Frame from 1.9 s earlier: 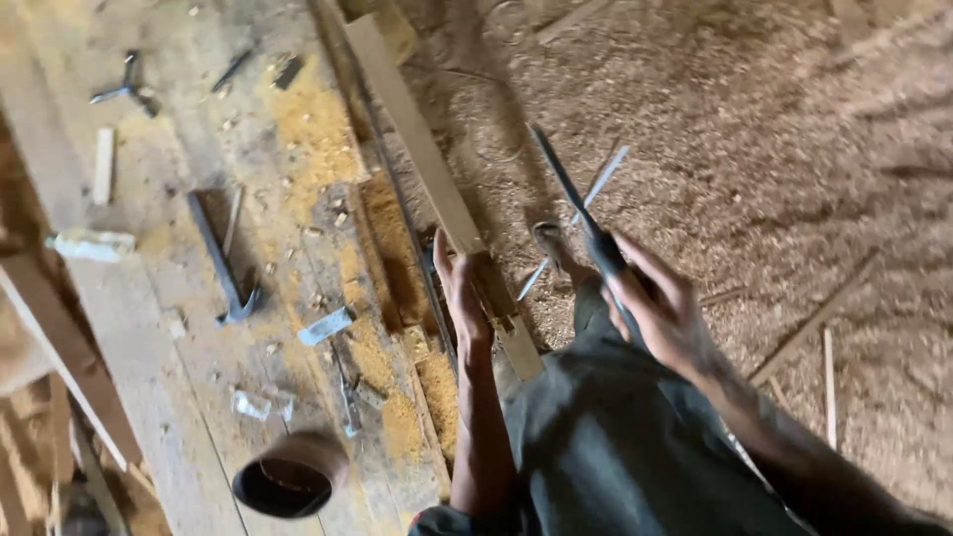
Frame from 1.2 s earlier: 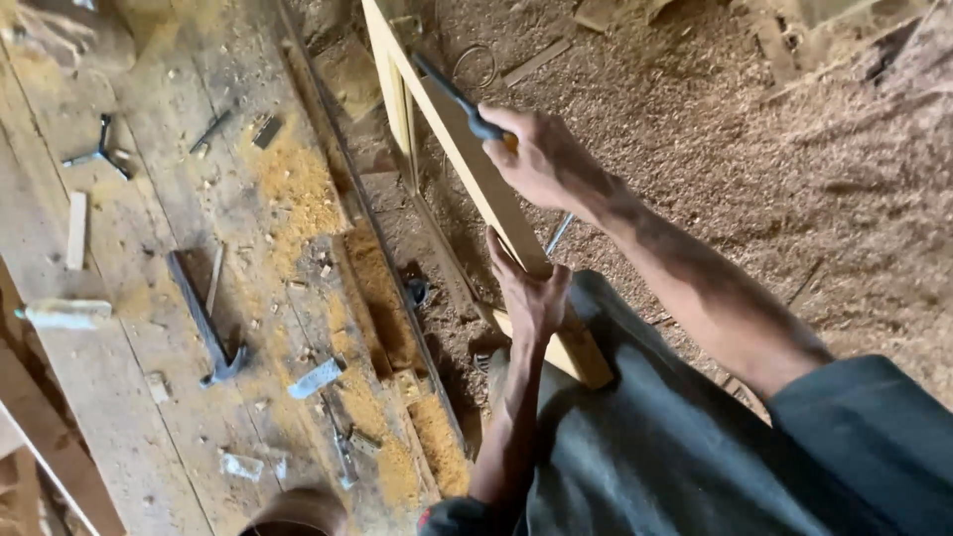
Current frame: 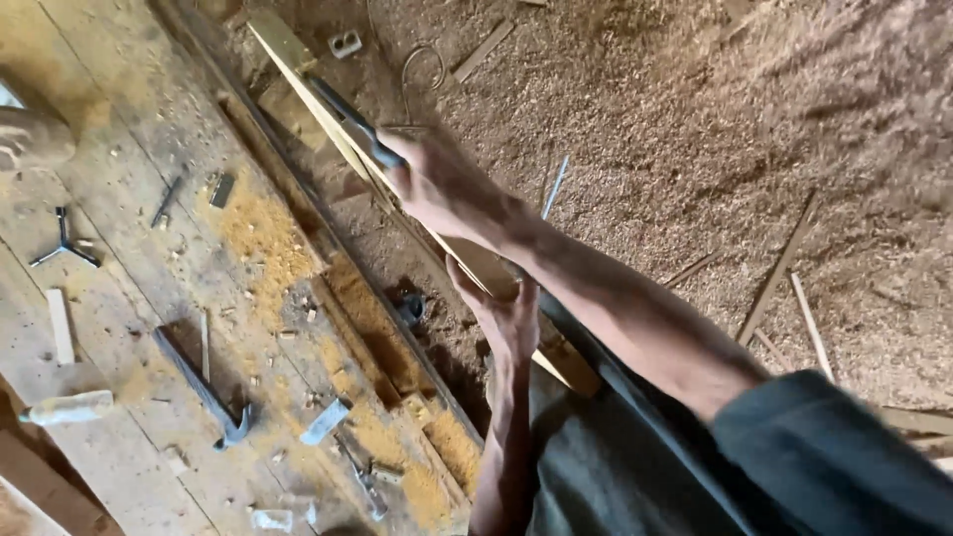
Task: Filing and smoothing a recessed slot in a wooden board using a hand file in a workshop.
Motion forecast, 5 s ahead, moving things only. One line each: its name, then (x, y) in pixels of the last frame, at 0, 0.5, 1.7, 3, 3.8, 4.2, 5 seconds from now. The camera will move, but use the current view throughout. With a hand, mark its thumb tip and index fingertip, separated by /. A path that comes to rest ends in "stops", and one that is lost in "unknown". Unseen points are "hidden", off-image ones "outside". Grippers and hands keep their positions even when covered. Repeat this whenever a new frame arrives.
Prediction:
hand file with black and yellow handle: (371, 136) (377, 126) (382, 132) (381, 129) (384, 168) (361, 145) (370, 164)
wooden frame with recessed slots: (410, 213) (428, 213) (425, 209) (440, 207) (420, 223) (417, 224) (423, 233)
left hand: (526, 266)/(444, 243) (523, 284)/(433, 244) (525, 280)/(436, 241) (536, 281)/(450, 250) (520, 286)/(432, 251) (516, 292)/(432, 262) (515, 302)/(428, 266)
right hand: (397, 177)/(372, 136) (406, 164)/(386, 131) (409, 173)/(392, 137) (415, 165)/(400, 137) (401, 186)/(385, 160) (390, 176)/(381, 150) (388, 188)/(375, 163)

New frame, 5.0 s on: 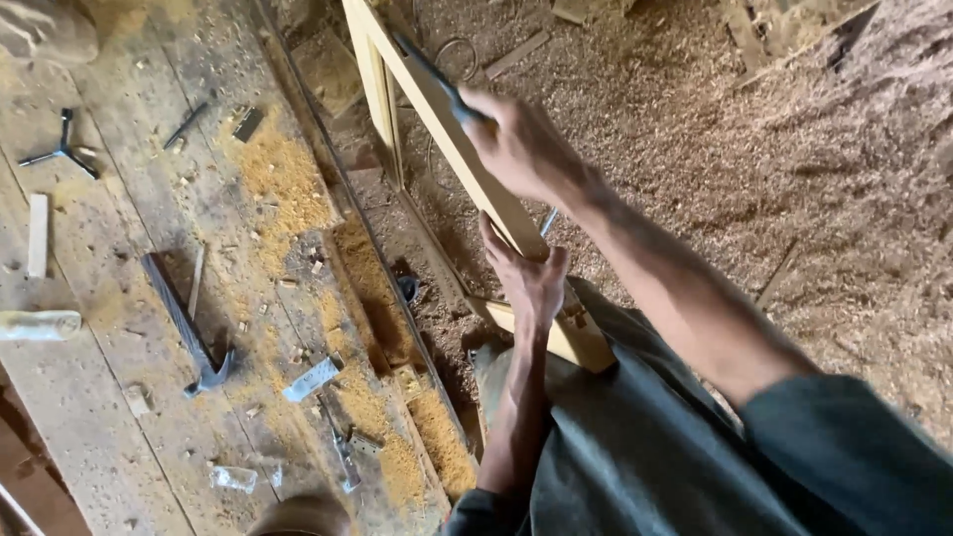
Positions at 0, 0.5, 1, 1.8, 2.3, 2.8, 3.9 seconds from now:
hand file with black and yellow handle: (453, 94) (452, 93) (590, 199) (542, 90) (516, 32) outside outside
wooden frame with recessed slots: (479, 179) (472, 178) (414, 203) (392, 216) (363, 178) (451, 228) (371, 219)
left hand: (556, 261)/(477, 213) (550, 265)/(470, 217) (506, 292)/(425, 247) (419, 287)/(398, 297) (375, 260)/(351, 266) (478, 261)/(489, 280) (364, 234)/(417, 261)
right hand: (466, 119)/(456, 96) (467, 129)/(454, 104) (594, 228)/(601, 227) unknown

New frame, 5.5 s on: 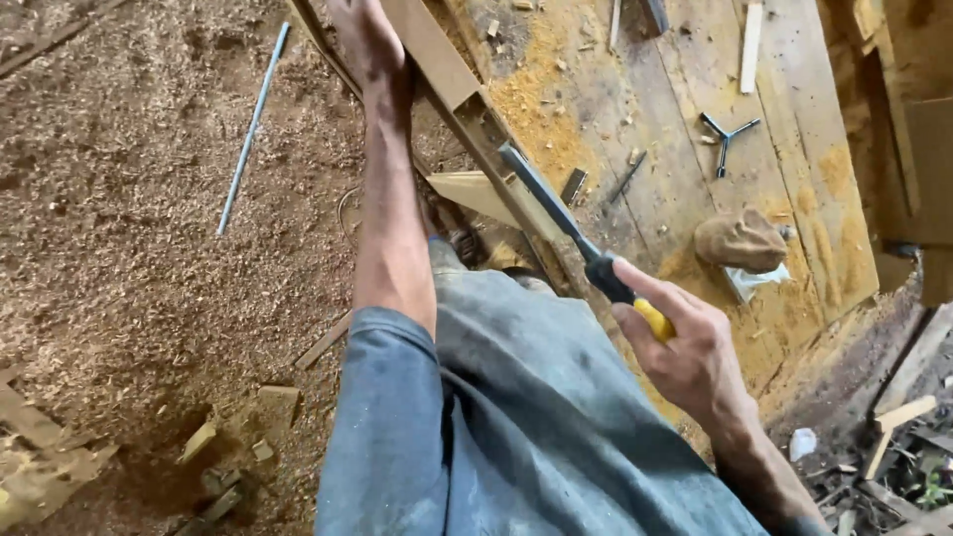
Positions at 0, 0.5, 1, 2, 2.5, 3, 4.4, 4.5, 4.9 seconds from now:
hand file with black and yellow handle: (587, 250) (585, 237) (582, 235) (580, 226) (587, 252) (585, 244) (552, 255) (533, 232) (559, 258)
wooden frame with recessed slots: (424, 45) (421, 47) (420, 40) (420, 39) outside outside (374, 30) (361, 32) (365, 33)
right hand: (619, 320)/(622, 271) (613, 293)/(618, 245) (608, 281)/(612, 239) (598, 273)/(605, 223) (599, 284)/(602, 237) (604, 293)/(611, 243) (567, 311)/(575, 257) (557, 293)/(564, 241) (577, 317)/(584, 261)

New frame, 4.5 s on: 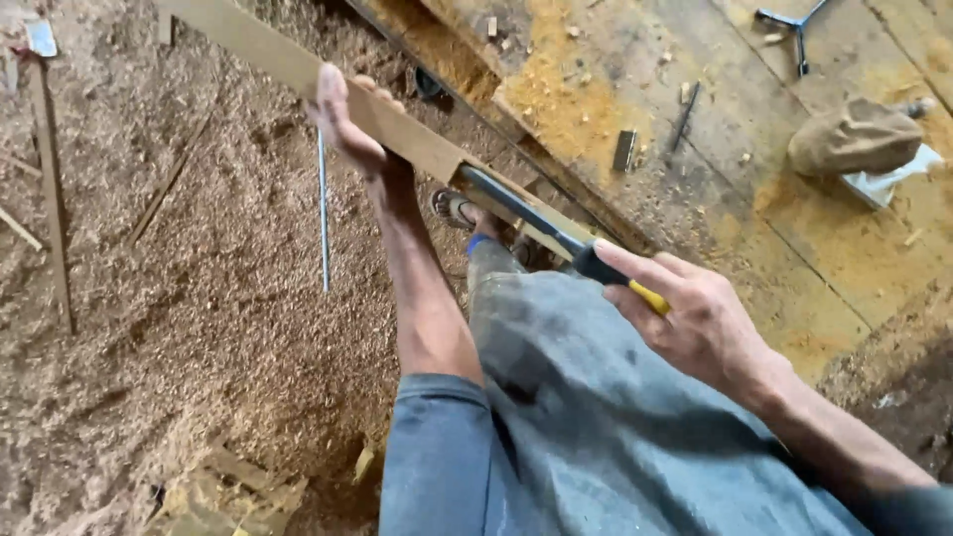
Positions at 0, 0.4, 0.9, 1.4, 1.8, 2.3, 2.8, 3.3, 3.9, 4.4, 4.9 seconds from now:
hand file with black and yellow handle: (573, 247) (607, 265) (599, 257) (600, 249) (589, 229) (593, 238) (584, 235) (601, 247) (587, 245) (595, 261) (599, 269)
wooden frame with recessed slots: (365, 107) (369, 107) (367, 102) (385, 99) (385, 95) (407, 105) (410, 102) (399, 95) (405, 92) (400, 101) (388, 110)
left hand: (334, 77)/(330, 68) (333, 75)/(332, 65) (332, 73)/(335, 62) (340, 68)/(330, 55) (340, 76)/(333, 55) (340, 75)/(322, 64) (349, 75)/(328, 58) (347, 64)/(334, 48) (353, 69)/(328, 58) (345, 75)/(322, 73) (343, 81)/(322, 71)
right hand: (616, 300)/(607, 249) (643, 319)/(634, 263) (626, 306)/(622, 258) (628, 299)/(630, 254) (624, 285)/(623, 240) (637, 269)/(622, 225) (626, 293)/(622, 245) (649, 287)/(618, 236) (635, 301)/(628, 249) (633, 309)/(627, 256) (636, 317)/(629, 264)

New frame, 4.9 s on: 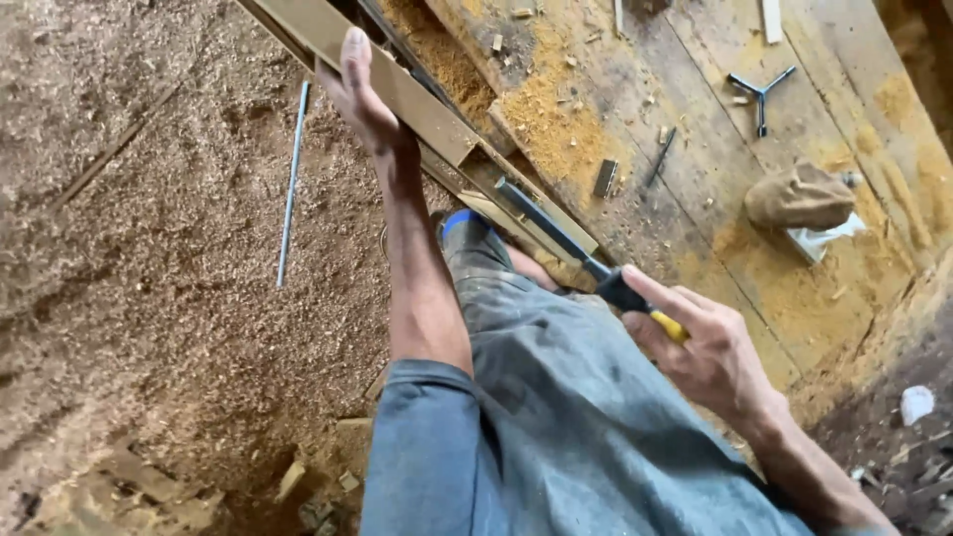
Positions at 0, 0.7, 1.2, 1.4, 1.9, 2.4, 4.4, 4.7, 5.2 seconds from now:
hand file with black and yellow handle: (596, 268) (577, 244) (581, 241) (582, 230) (609, 247) (580, 227) hidden (260, 311) (229, 273)
wooden frame with recessed slots: (396, 92) (411, 95) (403, 92) (407, 84) (415, 85) (416, 77) (356, 45) (355, 160) (261, 176)
left hand: (358, 50)/(333, 41) (365, 44)/(348, 31) (361, 47)/(339, 42) (371, 36)/(336, 29) (367, 35)/(347, 23) (374, 37)/(335, 30) (304, 71)/(429, 89) (289, 160)/(406, 174) (254, 227)/(369, 239)
right hand: (626, 319)/(626, 265) (607, 294)/(612, 245) (618, 296)/(618, 240) (614, 289)/(618, 232) (654, 297)/(636, 245) (619, 287)/(617, 231) unknown

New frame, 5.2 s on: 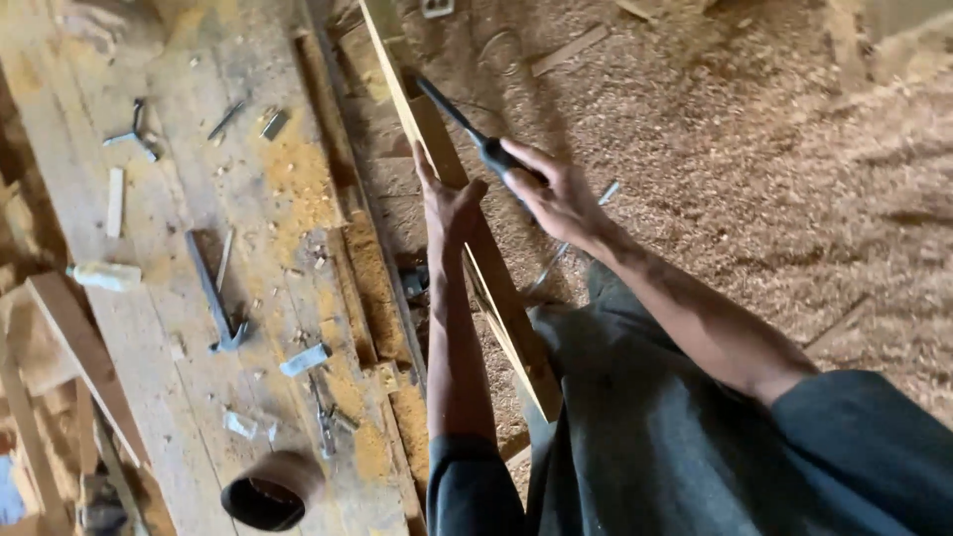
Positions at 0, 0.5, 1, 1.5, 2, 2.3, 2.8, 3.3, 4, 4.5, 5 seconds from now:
hand file with black and yellow handle: (482, 143) (469, 131) (446, 111) (462, 129) (452, 127) (449, 139) (446, 130) (456, 155) (450, 147) (421, 125) (443, 153)
wooden frame with recessed slots: (465, 216) (474, 215) (467, 218) (470, 215) (467, 215) (468, 221) (470, 224) (462, 224) (448, 221) stops
left hand: (486, 183)/(414, 135) (500, 162)/(423, 133) (485, 161)/(415, 131) (495, 163)/(410, 136) (496, 166)/(407, 138) (490, 168)/(405, 140) (482, 162)/(396, 135) (478, 162)/(403, 135) (460, 184)/(383, 146) (451, 197)/(383, 147) (472, 178)/(388, 153)
right hand: (513, 177)/(502, 145) (485, 160)/(480, 130) (467, 146)/(463, 116) (482, 167)/(473, 137) (473, 164)/(463, 138) (467, 169)/(454, 145) (464, 169)/(450, 143) (470, 181)/(461, 155) (460, 186)/(453, 160) (442, 143)/(437, 130) (464, 192)/(460, 159)

